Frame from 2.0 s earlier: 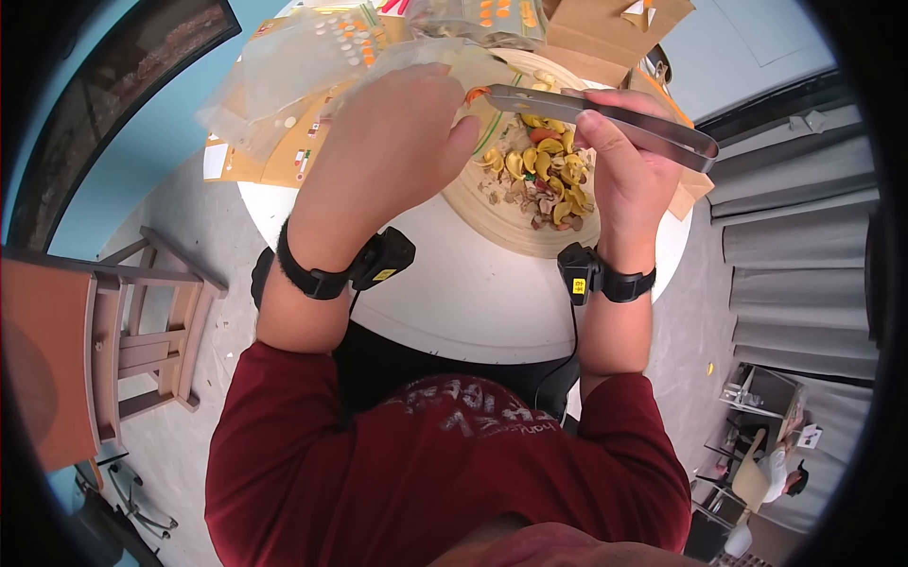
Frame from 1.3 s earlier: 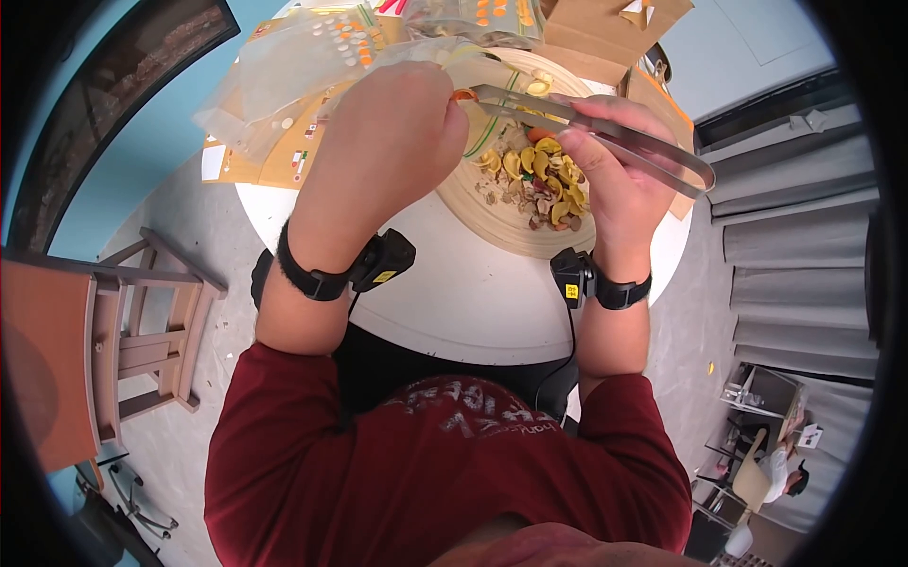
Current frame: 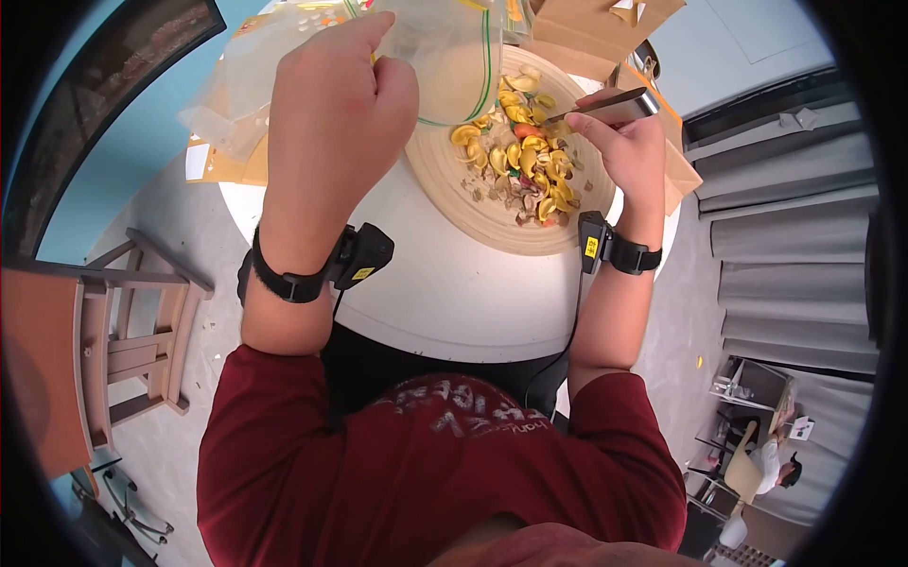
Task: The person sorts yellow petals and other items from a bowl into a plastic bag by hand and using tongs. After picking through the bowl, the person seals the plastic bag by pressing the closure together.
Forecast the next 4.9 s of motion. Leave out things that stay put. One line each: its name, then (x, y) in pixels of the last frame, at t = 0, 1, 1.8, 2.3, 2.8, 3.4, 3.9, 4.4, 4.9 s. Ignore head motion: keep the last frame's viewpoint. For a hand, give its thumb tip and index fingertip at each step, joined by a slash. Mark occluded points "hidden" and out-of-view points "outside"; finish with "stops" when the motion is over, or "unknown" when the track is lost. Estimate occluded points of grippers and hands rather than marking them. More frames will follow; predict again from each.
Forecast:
metal tongs: (607, 109) (597, 116) (609, 113) (624, 103) (643, 104) (624, 120) (619, 125) (600, 133) (598, 134)
large orange-red dried petal: (526, 130) (512, 129) (519, 121) (494, 78) (512, 69) hidden hidden hidden hidden
left hand: (379, 65)/(386, 22) (431, 79)/(429, 30) (430, 78)/(424, 35) (425, 86)/(423, 52) (419, 81)/(421, 41) (380, 60)/(379, 15) (393, 67)/(393, 20) (404, 73)/(403, 26) (408, 74)/(410, 24)
right hand: (572, 116)/(582, 113) (566, 127)/(571, 125) (586, 110)/(590, 98) (619, 100)/(624, 80) (624, 102)/(631, 83) (599, 115)/(609, 117) (597, 122)/(605, 122) (577, 146)/(582, 143) (574, 149)/(578, 144)

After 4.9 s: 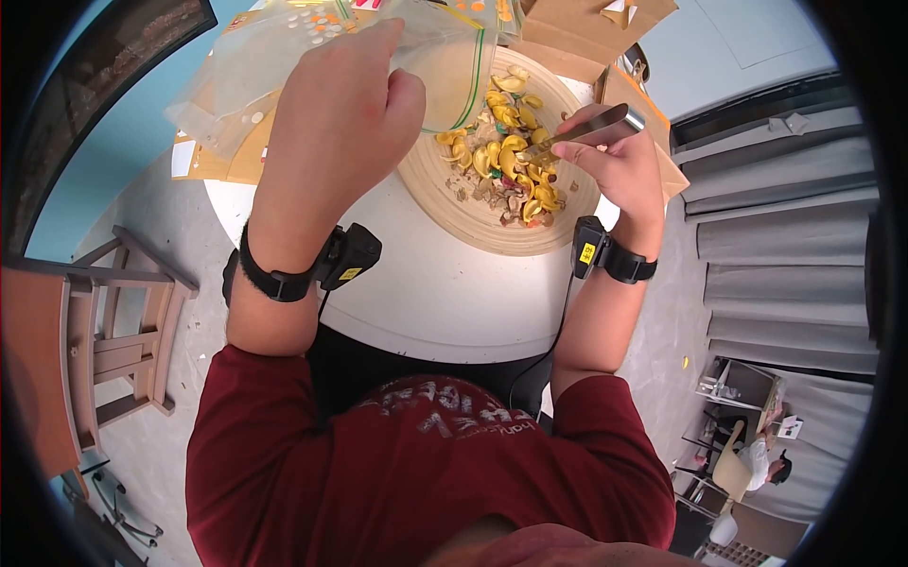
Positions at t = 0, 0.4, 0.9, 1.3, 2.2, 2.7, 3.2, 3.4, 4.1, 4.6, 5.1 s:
metal tongs: (585, 135) (611, 129) (589, 112) (570, 104) (585, 131) (608, 134) (601, 132) (574, 139) (575, 139) (564, 138) (558, 137)
left hand: (394, 71)/(399, 22) (402, 79)/(406, 32) (412, 98)/(423, 61) (413, 98)/(421, 59) (401, 83)/(417, 37) (403, 89)/(416, 51) (401, 90)/(413, 51) (402, 90)/(414, 52) (404, 92)/(406, 69) (405, 92)/(408, 70) (403, 93)/(415, 56)
right hand: (560, 150)/(564, 144) (585, 133)/(588, 123) (580, 111)/(592, 90) (541, 110)/(556, 84) (551, 156)/(559, 154) (590, 135)/(591, 123) (578, 141)/(581, 123) (546, 163)/(547, 155) (542, 157)/(544, 152) (530, 160)/(530, 151) (523, 161)/(520, 154)

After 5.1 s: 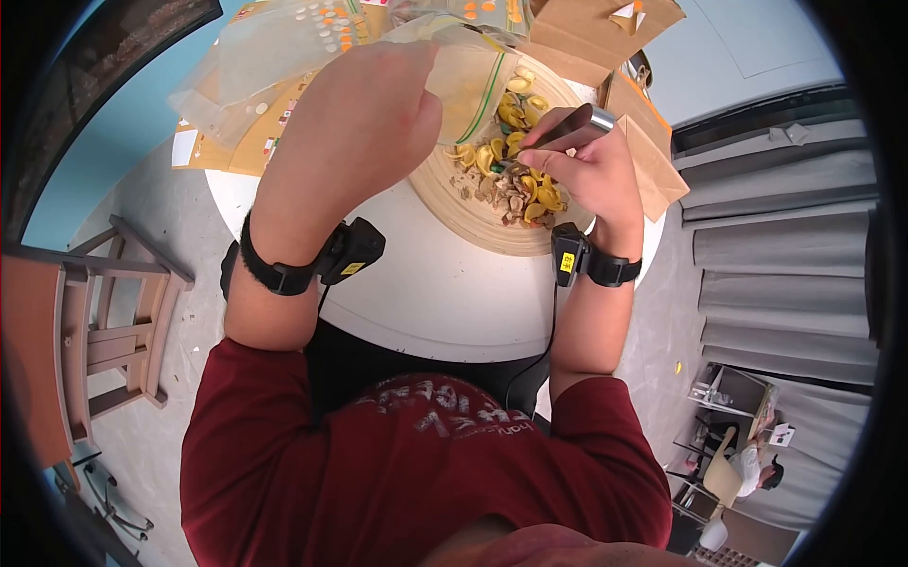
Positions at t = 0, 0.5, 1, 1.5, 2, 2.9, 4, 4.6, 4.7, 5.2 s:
metal tongs: (563, 139) (621, 136) (606, 157) (587, 154) (575, 143) (563, 132) (612, 132) (563, 137) (561, 137) (552, 141)
right hand: (528, 162)/(525, 154) (604, 140)/(610, 116) (578, 176)/(586, 173) (556, 177)/(569, 167) (548, 159)/(556, 152) (537, 141)/(547, 138) (594, 131)/(597, 117) (528, 160)/(536, 146) (526, 160)/(535, 149) (519, 168)/(520, 159)

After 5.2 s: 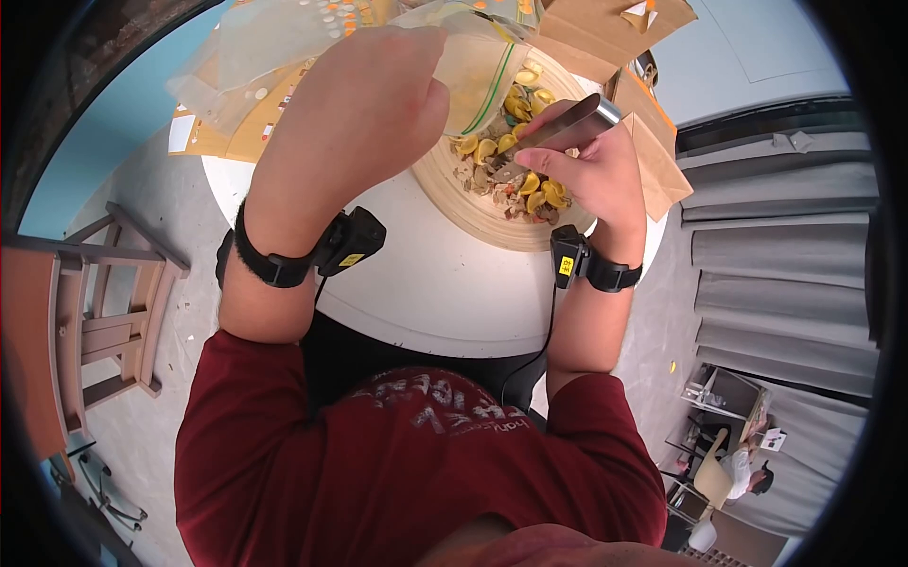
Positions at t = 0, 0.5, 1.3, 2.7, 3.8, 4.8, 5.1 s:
metal tongs: (560, 136) (560, 131) (581, 139) (567, 137) (611, 119) (626, 121) (649, 115)
right hand: (525, 162)/(527, 152) (528, 150)/(528, 140) (552, 152)/(556, 144) (532, 156)/(539, 146) (589, 120)/(601, 94) (602, 116)/(608, 121) (645, 109)/(655, 89)

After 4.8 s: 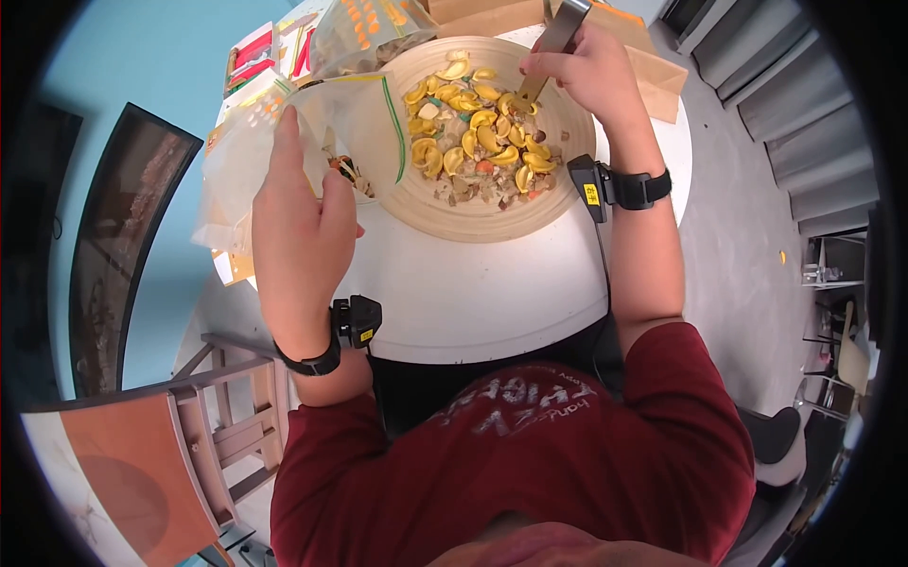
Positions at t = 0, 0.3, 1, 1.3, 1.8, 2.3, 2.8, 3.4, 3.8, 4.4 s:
metal tongs: (552, 50) (528, 40) (516, 56) (512, 57) (541, 37) (526, 55) (535, 43) (531, 61) (527, 59) (486, 88)
left hand: (333, 176)/(297, 120) (338, 179)/(315, 123) (320, 164)/(290, 119) (329, 164)/(305, 119) (339, 160)/(317, 107) (345, 166)/(326, 118) (340, 165)/(317, 116) (318, 165)/(295, 119) stops
right hand: (526, 62)/(538, 61) (517, 39)/(514, 10) (497, 73)/(500, 56) (490, 74)/(495, 62) (519, 47)/(520, 31) (502, 65)/(510, 56) (522, 46)/(517, 25) (514, 83)/(516, 78) (511, 72)/(510, 67) (471, 108)/(465, 88)

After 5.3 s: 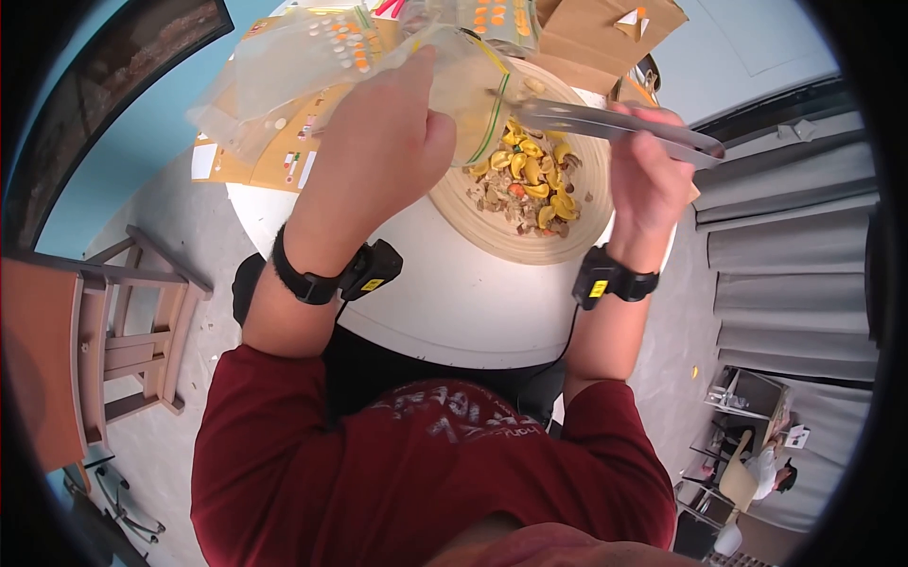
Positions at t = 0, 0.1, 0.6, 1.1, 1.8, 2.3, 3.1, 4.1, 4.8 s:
metal tongs: (619, 128) (601, 127) (631, 142) (643, 140) (629, 141) (625, 142) (604, 137) (609, 127) (595, 125)
left hand: (430, 113)/(426, 61) (430, 111)/(429, 56) (424, 108)/(423, 56) (431, 117)/(431, 65) (430, 119)/(431, 67) (431, 117)/(430, 81) (427, 112)/(431, 60) (412, 97)/(408, 43) (414, 94)/(411, 36)
right hand: (638, 139)/(644, 107) (615, 136)/(616, 102) (615, 140)/(623, 141) (631, 133)/(636, 133) (614, 138)/(621, 140) (608, 142)/(617, 148) (582, 141)/(586, 139) (575, 135)/(585, 139) (575, 124)/(581, 131)

